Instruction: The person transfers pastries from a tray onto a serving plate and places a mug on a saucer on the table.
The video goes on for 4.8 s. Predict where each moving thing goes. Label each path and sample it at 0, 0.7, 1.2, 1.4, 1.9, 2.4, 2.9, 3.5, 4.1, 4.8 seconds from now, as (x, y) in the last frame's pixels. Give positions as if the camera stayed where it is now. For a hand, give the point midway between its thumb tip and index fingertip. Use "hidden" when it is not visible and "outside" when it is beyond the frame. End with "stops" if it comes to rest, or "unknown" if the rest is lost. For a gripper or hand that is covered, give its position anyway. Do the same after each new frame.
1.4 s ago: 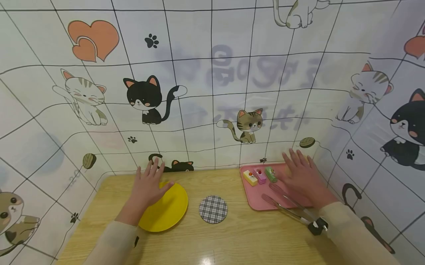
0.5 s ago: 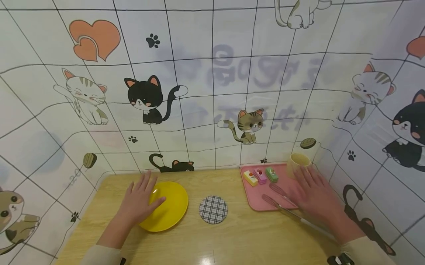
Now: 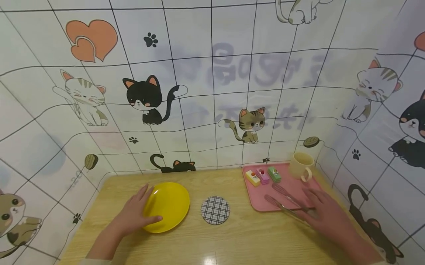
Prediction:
metal tongs: (298, 208) (298, 208) (299, 209) (298, 209) (297, 210) (300, 204) (301, 195) (298, 194) (298, 194) (293, 187)
green cake slice: (274, 174) (274, 174) (274, 174) (274, 174) (274, 174) (274, 174) (274, 174) (274, 174) (275, 172) (270, 164)
left hand: (160, 201) (155, 213) unknown
right hand: (302, 200) (308, 214) (308, 216) (309, 216) (308, 217) (313, 214) (316, 209) (312, 207) (312, 207) (309, 201)

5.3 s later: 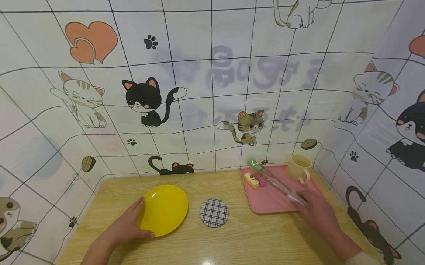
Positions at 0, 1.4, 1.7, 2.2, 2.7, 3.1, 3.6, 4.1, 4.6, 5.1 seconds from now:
metal tongs: (280, 186) (232, 187) (224, 189) (211, 193) (202, 195) (197, 196) (194, 198) (193, 198) (192, 198) (197, 198)
green cake slice: (255, 165) (207, 174) (198, 177) (185, 184) (176, 188) (172, 191) (170, 193) stops
right hand: (295, 200) (252, 199) (243, 199) (229, 201) (220, 201) (215, 201) (211, 202) (210, 202) (210, 203) (216, 203)

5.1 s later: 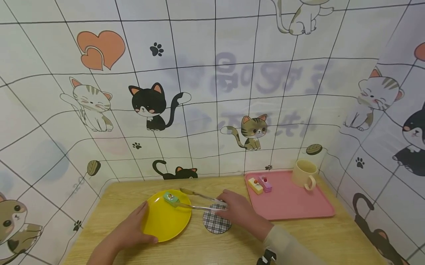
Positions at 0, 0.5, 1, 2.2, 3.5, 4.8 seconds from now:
metal tongs: (200, 202) (218, 197) (239, 191) (286, 192) (289, 201) (289, 202)
right hand: (219, 207) (234, 204) (255, 200) (297, 204) (303, 216) (302, 218)

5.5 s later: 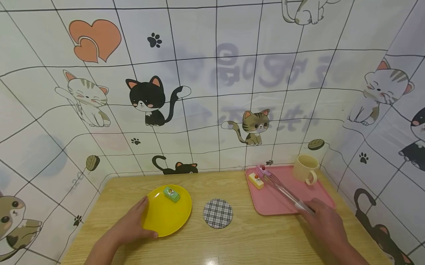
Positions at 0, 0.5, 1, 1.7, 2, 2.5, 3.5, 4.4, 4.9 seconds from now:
metal tongs: (289, 194) (285, 192) (274, 191) (251, 191) (238, 193) (217, 198) (188, 210) stops
pink cake slice: (264, 171) (259, 168) (248, 168) (224, 173) (212, 177) (189, 183) (161, 200) stops
right hand: (301, 208) (298, 206) (289, 204) (268, 203) (257, 204) (235, 208) (206, 216) (203, 217) (202, 218)

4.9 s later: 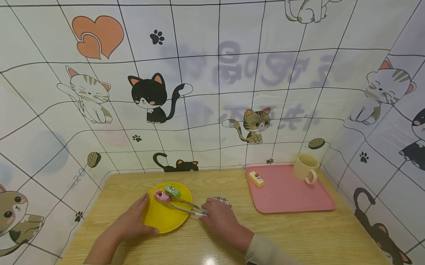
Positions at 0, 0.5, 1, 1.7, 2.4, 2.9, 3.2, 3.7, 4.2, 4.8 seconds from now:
metal tongs: (186, 207) (186, 207) (194, 201) (243, 185) (275, 192) (278, 194) (277, 196) (277, 196) (276, 195) (264, 198)
yellow cake slice: (256, 179) (256, 179) (256, 179) (256, 179) (256, 179) (256, 179) (256, 179) (256, 178) (255, 175) (237, 178)
right hand: (202, 215) (203, 215) (211, 211) (257, 198) (287, 204) (289, 208) (289, 209) (289, 210) (288, 208) (276, 210)

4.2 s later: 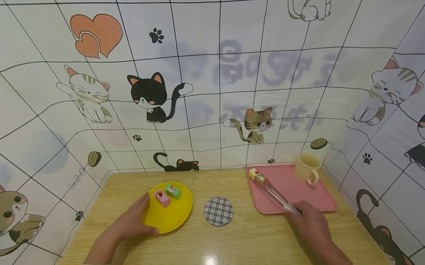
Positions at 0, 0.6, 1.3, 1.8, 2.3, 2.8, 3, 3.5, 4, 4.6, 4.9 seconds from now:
metal tongs: (278, 196) (265, 199) (232, 207) (215, 209) (199, 210) (190, 212) (188, 212) (187, 211) (188, 211) (196, 207) (212, 205)
yellow cake slice: (256, 175) (238, 178) (203, 195) (184, 203) (171, 207) (163, 210) stops
right hand: (289, 209) (277, 211) (249, 215) (233, 215) (219, 213) (210, 214) (209, 214) (207, 214) (207, 214) (217, 211) (231, 210)

